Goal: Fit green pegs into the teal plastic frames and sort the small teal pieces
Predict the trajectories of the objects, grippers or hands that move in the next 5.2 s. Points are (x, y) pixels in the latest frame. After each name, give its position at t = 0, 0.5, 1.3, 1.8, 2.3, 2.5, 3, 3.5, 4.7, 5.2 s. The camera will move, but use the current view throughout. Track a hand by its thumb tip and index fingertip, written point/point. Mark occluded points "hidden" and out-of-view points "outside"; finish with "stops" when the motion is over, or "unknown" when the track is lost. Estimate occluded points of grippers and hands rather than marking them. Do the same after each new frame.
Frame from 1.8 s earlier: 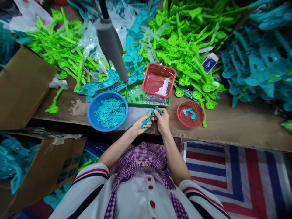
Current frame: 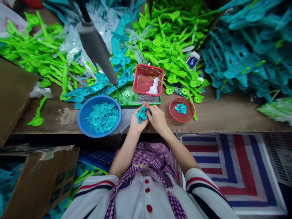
handful of small teal pieces: (141, 115) (138, 119) (132, 123) (136, 128) (128, 132) (128, 134) (129, 136) (132, 134) (132, 118) (133, 117)
left hand: (142, 108)/(144, 99) (140, 113)/(141, 105) (136, 117)/(137, 108) (141, 121)/(143, 114) (132, 125)/(135, 120) (131, 128)/(133, 123) (133, 130)/(134, 124) (133, 128)/(137, 121) (130, 111)/(132, 103) (130, 112)/(134, 103)
right hand: (147, 111)/(144, 109) (151, 114)/(151, 111) (152, 113)/(151, 112) (142, 121)/(139, 120) (146, 117)/(146, 113) (141, 120)/(142, 112) (146, 118)/(149, 118) (179, 105)/(182, 105) (137, 118)/(137, 116) (140, 115)/(140, 110)

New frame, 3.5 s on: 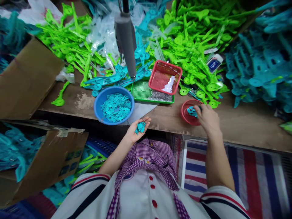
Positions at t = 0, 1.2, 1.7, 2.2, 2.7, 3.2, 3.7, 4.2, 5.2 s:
handful of small teal pieces: (141, 127) (143, 112) (144, 112) (145, 112) (143, 114) (143, 114) (143, 115) (144, 117) (144, 118)
left hand: (143, 121)/(147, 116) (141, 105)/(145, 98) (142, 106)/(147, 98) (142, 107)/(147, 100) (143, 108)/(148, 99) (142, 107)/(148, 100) (143, 108)/(151, 103) stops
right hand: (193, 107)/(195, 107) (148, 112)/(148, 110) (152, 110)/(152, 105) (150, 110)/(152, 107) (149, 108)/(151, 107) (178, 106)/(178, 106) (158, 115)/(152, 108) (148, 117)/(145, 112) (148, 117)/(145, 112)

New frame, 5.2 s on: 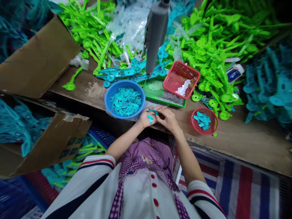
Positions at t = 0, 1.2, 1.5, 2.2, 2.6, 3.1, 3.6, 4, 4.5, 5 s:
handful of small teal pieces: (151, 117) (151, 114) (150, 114) (151, 114) (150, 115) (150, 116) (150, 116) (152, 118) (137, 132) (129, 139)
left hand: (154, 108)/(162, 103) (154, 107)/(162, 103) (154, 108)/(162, 102) (154, 107)/(162, 103) (155, 107)/(160, 103) (155, 108)/(163, 103) (154, 108)/(163, 104) (157, 111)/(164, 106) (141, 120)/(149, 117) (132, 126)/(142, 125)
right hand: (156, 116)/(153, 111) (177, 103)/(171, 105) (176, 105)/(168, 103) (166, 106)/(166, 106) (152, 111)/(152, 108) (153, 112)/(152, 111) (177, 110)/(177, 111) (197, 119)/(197, 118) (141, 106)/(139, 105) (130, 98)/(130, 98)

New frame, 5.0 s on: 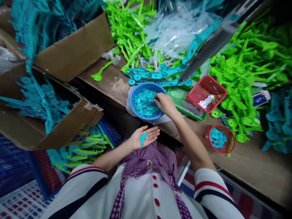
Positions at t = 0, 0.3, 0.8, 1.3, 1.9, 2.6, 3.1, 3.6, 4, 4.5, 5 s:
handful of small teal pieces: (143, 139) (144, 137) (174, 122) hidden hidden hidden hidden hidden hidden hidden hidden
handful of small teal pieces: hidden hidden hidden hidden hidden hidden (150, 89) (186, 116) (187, 116) (189, 117) (179, 121)
left hand: (148, 127)/(157, 127) (149, 127)/(158, 125) (177, 110)/(187, 106) (243, 131)/(244, 127) (160, 103)/(160, 98) (153, 94)/(151, 95) (152, 77)/(154, 87) (189, 110)/(185, 112) (194, 108)/(189, 111) (203, 113)/(200, 113) (177, 107)/(181, 106)
right hand: (154, 99)/(153, 100) (153, 96)/(154, 96) (202, 118)/(200, 119) (240, 144)/(231, 141) (218, 144)/(216, 146) (192, 138)/(190, 140) (172, 101)/(167, 101) unknown

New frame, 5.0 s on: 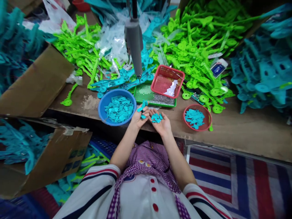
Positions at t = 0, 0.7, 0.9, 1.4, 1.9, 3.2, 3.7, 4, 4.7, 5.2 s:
handful of small teal pieces: (152, 116) (157, 113) (153, 111) (154, 111) (155, 111) (145, 122) (140, 125) (151, 105) (140, 130) (140, 127)
left hand: (145, 104)/(146, 102) (146, 106)/(149, 107) (147, 106)/(150, 106) (147, 107)/(149, 107) (149, 107)/(149, 107) (147, 116)/(148, 116) (144, 117)/(144, 116) (151, 96)/(153, 95) (142, 124)/(145, 123) (142, 122)/(144, 119)
right hand: (161, 113)/(155, 108) (168, 110)/(166, 104) (164, 105)/(162, 104) (166, 106)/(165, 102) (165, 105)/(165, 100) (180, 111)/(177, 104) (212, 115)/(212, 111) (210, 112)/(211, 107) (142, 110)/(142, 108) (144, 108)/(144, 110)

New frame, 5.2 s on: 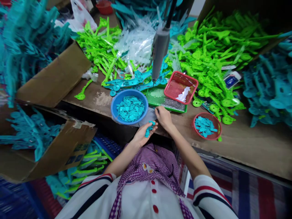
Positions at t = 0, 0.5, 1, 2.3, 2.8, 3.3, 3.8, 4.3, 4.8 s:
handful of small teal pieces: (150, 128) (159, 126) (160, 127) (157, 119) (151, 119) (157, 122) (159, 125) (160, 126) hidden
small teal piece: hidden hidden hidden hidden hidden hidden (160, 131) (164, 133) (222, 150)
left hand: (152, 123)/(154, 121) (163, 121)/(166, 119) (166, 124)/(169, 120) (162, 115)/(165, 108) (155, 111)/(158, 106) (154, 113)/(161, 108) (153, 112)/(164, 110) (153, 112)/(164, 110) unknown
right hand: (155, 110)/(154, 112) (167, 117)/(167, 115) (168, 116)/(165, 115) (170, 115)/(168, 112) (185, 118)/(185, 117) (205, 124)/(207, 119) (166, 123)/(165, 122) (168, 136)/(169, 135) (223, 151)/(226, 153)

